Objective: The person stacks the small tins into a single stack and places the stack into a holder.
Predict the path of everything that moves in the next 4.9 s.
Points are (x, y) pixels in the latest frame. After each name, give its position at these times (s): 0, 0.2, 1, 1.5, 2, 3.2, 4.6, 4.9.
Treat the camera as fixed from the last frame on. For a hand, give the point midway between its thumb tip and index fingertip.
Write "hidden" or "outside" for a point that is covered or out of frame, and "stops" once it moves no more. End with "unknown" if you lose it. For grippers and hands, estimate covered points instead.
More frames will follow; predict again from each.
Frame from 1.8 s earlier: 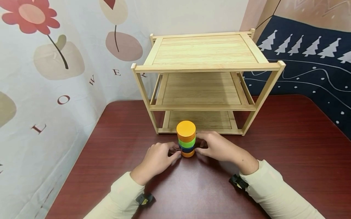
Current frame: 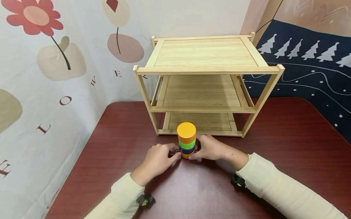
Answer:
stack of orange, green and blue tins: (187, 142) (187, 142) (187, 142) (187, 142) (187, 142) (188, 141) (187, 127) (187, 126)
right hand: (183, 151) (182, 150) (181, 150) (181, 151) (181, 151) (183, 153) (182, 142) (183, 140)

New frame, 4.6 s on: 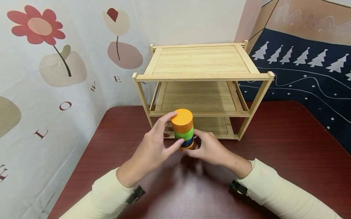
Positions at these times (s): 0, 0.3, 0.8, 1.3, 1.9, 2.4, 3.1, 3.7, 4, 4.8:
stack of orange, green and blue tins: (184, 131) (185, 129) (187, 123) (188, 119) (191, 115) (192, 107) (192, 95) (196, 82) (196, 73) (202, 54)
left hand: (175, 127) (176, 126) (178, 120) (178, 117) (181, 111) (182, 103) (182, 87) (187, 70) (187, 59) (192, 38)
right hand: (180, 145) (181, 143) (183, 138) (183, 136) (185, 133) (189, 127) (188, 116) (191, 105) (191, 98) (193, 81)

